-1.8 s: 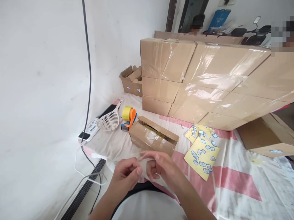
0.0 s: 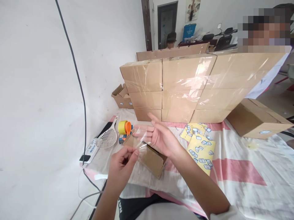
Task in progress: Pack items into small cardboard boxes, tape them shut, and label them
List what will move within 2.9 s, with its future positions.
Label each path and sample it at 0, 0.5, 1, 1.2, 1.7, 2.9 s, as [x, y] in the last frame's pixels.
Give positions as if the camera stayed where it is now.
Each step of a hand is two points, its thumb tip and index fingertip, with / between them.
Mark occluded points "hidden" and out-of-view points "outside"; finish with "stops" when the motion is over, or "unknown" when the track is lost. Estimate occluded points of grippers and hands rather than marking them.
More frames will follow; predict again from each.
small cardboard box: [148, 155] [148, 155] [148, 155] [148, 155] [148, 155] [146, 149]
left hand: [137, 150]/[135, 157] [137, 148]/[132, 157] [132, 149]/[127, 157] [136, 153]/[129, 162] stops
right hand: [150, 121]/[149, 113] [145, 136]/[144, 129] [146, 136]/[142, 132] [147, 133]/[150, 138] [147, 134]/[148, 137] [147, 134]/[151, 137]

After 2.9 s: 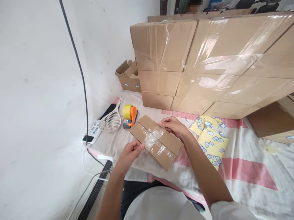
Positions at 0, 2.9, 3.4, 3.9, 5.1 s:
small cardboard box: [156, 141] outside outside outside hidden
strip of clear tape: [153, 137] outside outside outside hidden
left hand: [145, 144]/[138, 151] [190, 159]/[188, 150] [174, 154]/[172, 149] [180, 152]/[177, 149] [206, 163]/[207, 152]
right hand: [158, 125]/[161, 127] outside unknown

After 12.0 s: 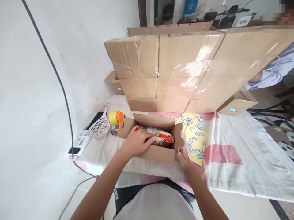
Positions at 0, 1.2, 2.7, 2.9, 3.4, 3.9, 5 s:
orange and blue tape dispenser with yellow roll: [117, 121] [117, 121] [107, 144] [103, 165] [113, 164] [118, 160] [115, 159]
left hand: [151, 135]/[153, 136] [146, 137]/[149, 132] [114, 152]/[97, 148] [115, 171]/[94, 166] [116, 177]/[108, 166] [115, 168]/[110, 160] [117, 180]/[111, 181]
right hand: [177, 147]/[173, 133] [169, 136]/[167, 125] [119, 167]/[113, 160] [105, 154]/[102, 155] [110, 158]/[106, 158] [117, 153]/[116, 151] [114, 144]/[114, 152]

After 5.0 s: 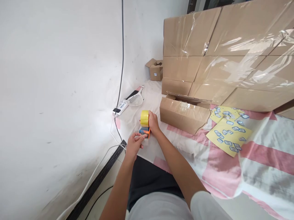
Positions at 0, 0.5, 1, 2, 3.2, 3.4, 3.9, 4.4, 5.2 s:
orange and blue tape dispenser with yellow roll: [145, 123] [144, 124] [145, 124] [143, 124] [144, 124] [144, 123] [144, 124] [147, 121] [146, 104]
strip of clear tape: hidden [143, 140] [144, 149] [146, 150] [145, 142] [145, 142] [145, 147] [147, 141] [135, 163]
left hand: [147, 135]/[140, 137] [144, 141]/[139, 144] [143, 151]/[138, 155] [146, 152]/[146, 155] [147, 140]/[148, 142] [146, 145]/[147, 146] [145, 152]/[146, 153] [148, 142]/[148, 145] [135, 158]/[136, 160]
right hand: [148, 111]/[146, 118] [147, 111]/[150, 119] [148, 112]/[150, 118] [140, 115]/[140, 118] unknown

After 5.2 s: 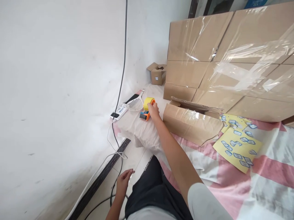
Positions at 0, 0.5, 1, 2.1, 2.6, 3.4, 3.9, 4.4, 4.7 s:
small cardboard box with snack packet inside: [193, 122] [193, 122] [193, 122] [190, 124] [188, 122] [189, 121] [187, 119] stops
strip of clear tape: [134, 175] [147, 162] [164, 165] [188, 113] [186, 114] [189, 110] stops
left hand: [134, 169]/[134, 171] [146, 158]/[147, 157] [167, 160]/[165, 164] [181, 109]/[186, 110] [179, 110]/[186, 106] [198, 123]/[200, 115] [197, 129]/[198, 119] stops
right hand: [147, 103]/[147, 102] [149, 158]/[146, 155] [168, 160]/[164, 163] [194, 105]/[191, 108] [193, 108]/[189, 109] [223, 113]/[225, 112] [256, 136]/[249, 134] [245, 145]/[235, 139] [245, 139]/[240, 133]

